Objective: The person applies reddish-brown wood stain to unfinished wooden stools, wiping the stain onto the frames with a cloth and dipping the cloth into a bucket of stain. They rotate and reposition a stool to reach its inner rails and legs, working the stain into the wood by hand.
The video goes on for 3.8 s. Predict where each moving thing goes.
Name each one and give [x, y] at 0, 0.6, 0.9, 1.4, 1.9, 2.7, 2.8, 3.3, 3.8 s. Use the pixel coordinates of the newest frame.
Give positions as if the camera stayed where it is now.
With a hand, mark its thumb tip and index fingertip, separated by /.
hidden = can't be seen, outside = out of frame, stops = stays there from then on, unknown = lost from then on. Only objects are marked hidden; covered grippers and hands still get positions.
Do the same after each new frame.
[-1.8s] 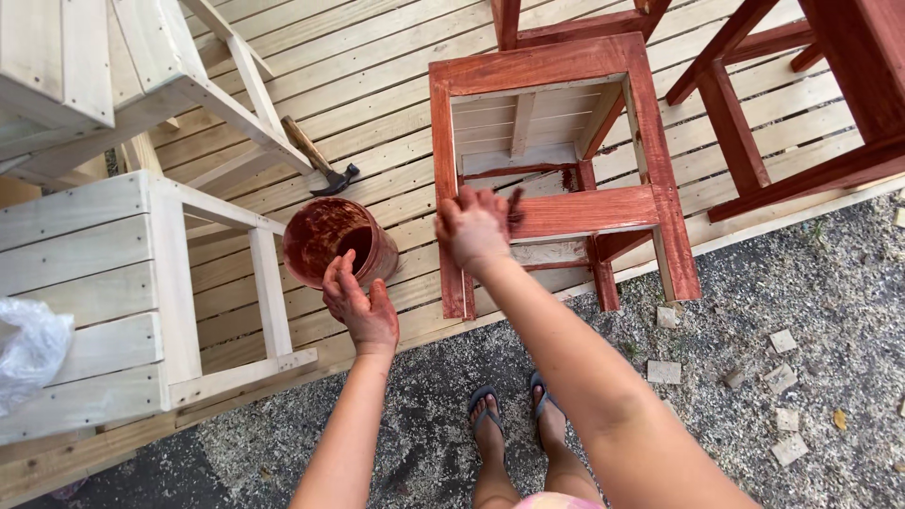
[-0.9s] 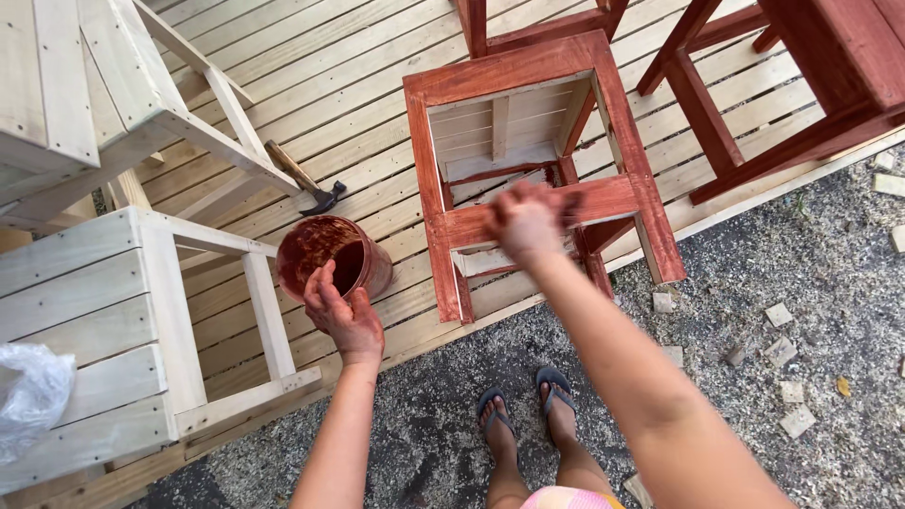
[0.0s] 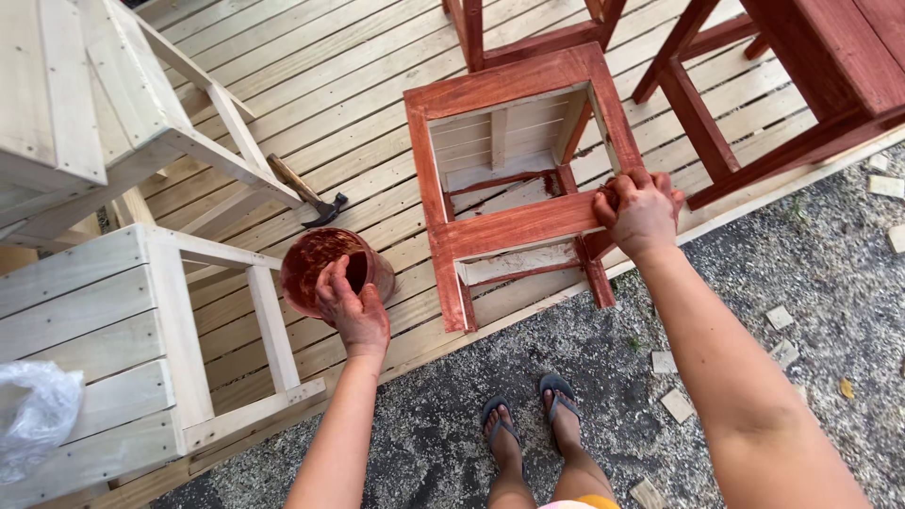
stain-soaked reddish-brown cloth: [622, 194] [478, 169] [445, 168] [443, 177] [452, 177] [445, 169] [450, 172] [468, 147] [496, 152]
left hand: [370, 286]/[347, 258] [374, 236]/[351, 212] [355, 230]/[338, 209] [373, 214]/[356, 192] [343, 227]/[328, 205] [372, 199]/[359, 175] [378, 193]/[364, 168] [468, 178]/[459, 146] [493, 170]/[483, 141]
right hand: [599, 199]/[615, 191] [474, 131]/[470, 139] [438, 134]/[437, 142] [439, 148]/[434, 152] [444, 151]/[446, 154] [439, 143]/[441, 142] [453, 141]/[448, 147] [470, 143]/[455, 134] [507, 146]/[508, 138]

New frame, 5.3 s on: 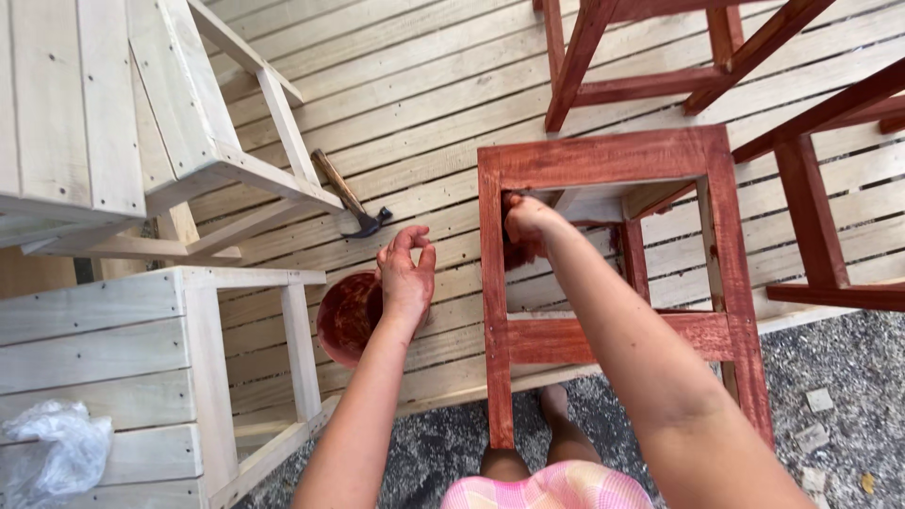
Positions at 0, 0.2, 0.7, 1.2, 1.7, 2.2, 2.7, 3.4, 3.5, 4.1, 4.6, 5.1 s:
stain-soaked reddish-brown cloth: [516, 240] [518, 240] [515, 238] [521, 298] [519, 278] [509, 264] [508, 299] [518, 295] [519, 297] [528, 290] [532, 284] [509, 265]
left hand: [431, 251]/[425, 232] [429, 251]/[424, 233] [443, 247]/[438, 233] [460, 255]/[456, 243] [425, 265]/[424, 255] [428, 263]/[425, 254] [413, 269]/[415, 263] [385, 282]/[389, 275] [374, 284]/[378, 277] [386, 276]/[389, 270] [381, 271]/[385, 265] [400, 270]/[404, 263]
right hand: [508, 228]/[493, 221] [513, 234]/[498, 219] [481, 236]/[508, 242] [492, 290]/[490, 303] [509, 192]/[482, 202] [511, 270]/[498, 249] [512, 319]/[507, 313] [513, 313]/[512, 318] [514, 305]/[515, 301] [512, 316]/[512, 310] [499, 313]/[505, 306] [492, 281]/[499, 286]

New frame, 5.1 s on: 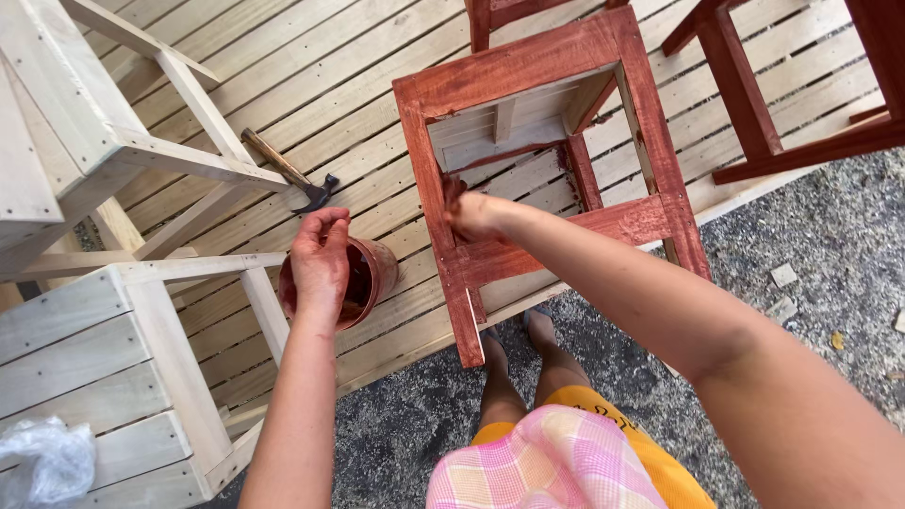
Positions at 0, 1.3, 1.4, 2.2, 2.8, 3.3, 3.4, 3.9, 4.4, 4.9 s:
stain-soaked reddish-brown cloth: [454, 198] [472, 242] [466, 240] [621, 185] [590, 149] [570, 134] [578, 143] [574, 156] [584, 162] [564, 133]
left hand: [341, 220]/[344, 213] [375, 219]/[375, 211] [397, 220]/[397, 212] [633, 202]/[624, 185] [600, 135]/[609, 171] [610, 116]/[605, 157] [622, 137]/[610, 175] [643, 177]/[630, 200] [654, 157]/[647, 199] [619, 48]/[619, 74]
right hand: [439, 217]/[450, 222] [464, 253]/[456, 242] [455, 252]/[455, 245] [644, 197]/[626, 188] [718, 80]/[688, 90] [716, 93]/[692, 101] [712, 95]/[688, 103] [704, 101]/[680, 108] [725, 111]/[703, 117] [725, 101]/[701, 107]

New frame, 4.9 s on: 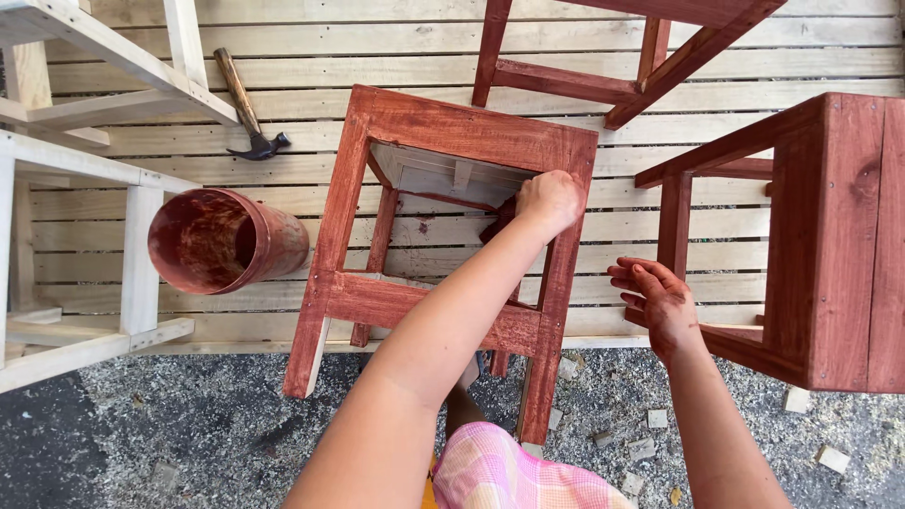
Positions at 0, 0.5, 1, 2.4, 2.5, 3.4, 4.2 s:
stain-soaked reddish-brown cloth: [502, 222] [497, 250] [497, 254] [437, 212] [443, 215] [488, 212] [470, 218]
left hand: [577, 175]/[570, 196] [543, 292]/[538, 301] [549, 273]/[550, 287] [367, 122]/[375, 124] [386, 135]/[398, 130] [556, 177]/[571, 191] [540, 156]/[543, 173]
right hand: [639, 267]/[621, 262] [633, 280]/[616, 273] [634, 281]/[618, 274] [610, 265]/[596, 259] [611, 266]/[594, 259] [663, 299]/[645, 290] [652, 302]/[636, 293]

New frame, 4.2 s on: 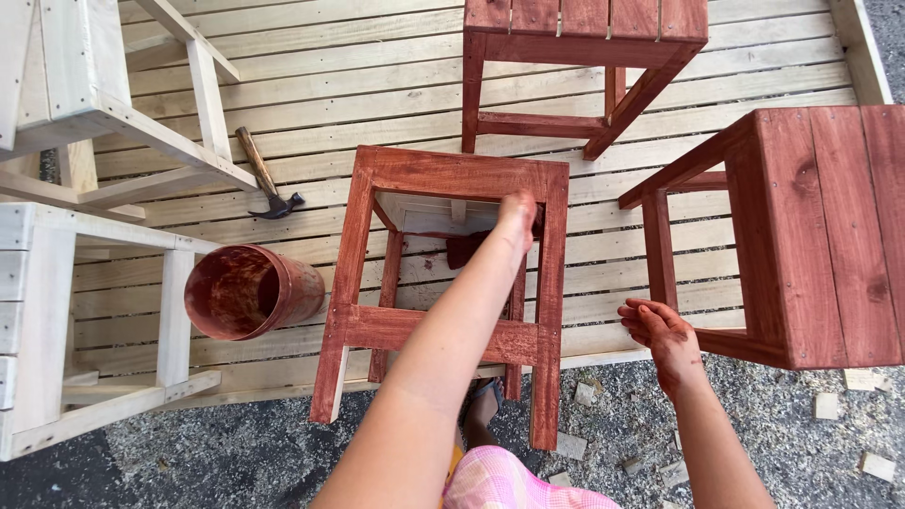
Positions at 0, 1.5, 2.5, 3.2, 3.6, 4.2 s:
stain-soaked reddish-brown cloth: [470, 247] [479, 246] [474, 280] [470, 285] [433, 285] [383, 279]
left hand: [526, 187]/[530, 201] [548, 192]/[558, 204] [545, 300]/[528, 309] [471, 303]/[459, 294] [385, 296]/[384, 289] [371, 268]/[374, 262]
right hand: [645, 307]/[631, 301] [658, 305]/[642, 299] [632, 312]/[617, 305] [617, 337]/[604, 327] [577, 319]/[566, 309] [392, 275]/[401, 261]

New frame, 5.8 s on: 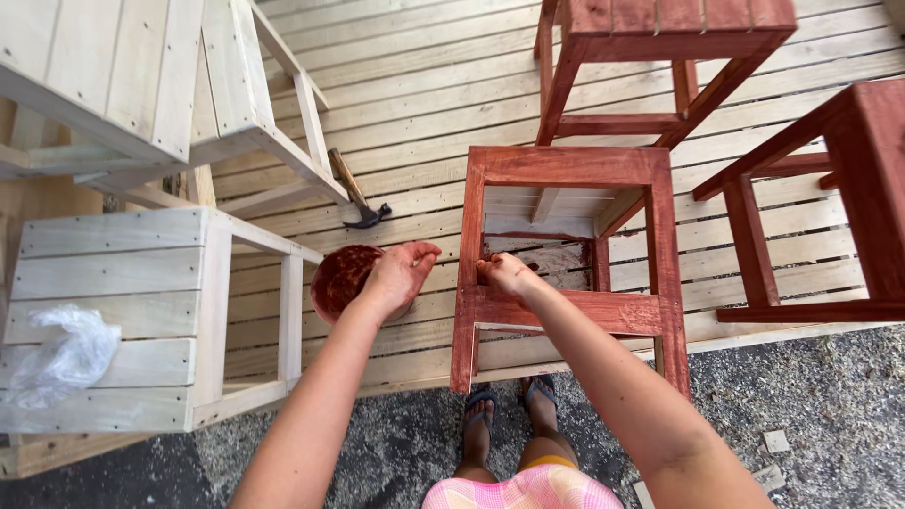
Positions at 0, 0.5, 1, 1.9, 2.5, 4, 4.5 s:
stain-soaked reddish-brown cloth: [489, 264] [529, 228] [587, 215] [570, 241] [515, 229] [569, 170] [680, 174]
left hand: [432, 259]/[435, 254] [509, 272]/[477, 209] [507, 200]/[534, 189] [479, 231]/[493, 226] [489, 204]/[482, 209] [469, 217]/[447, 211] [474, 216]/[452, 209]
right hand: [474, 259]/[476, 277] [545, 154]/[533, 157] [743, 189]/[695, 195] [575, 235]/[588, 212] [532, 192]/[505, 195] [564, 175]/[573, 170] [672, 157]/[696, 152]

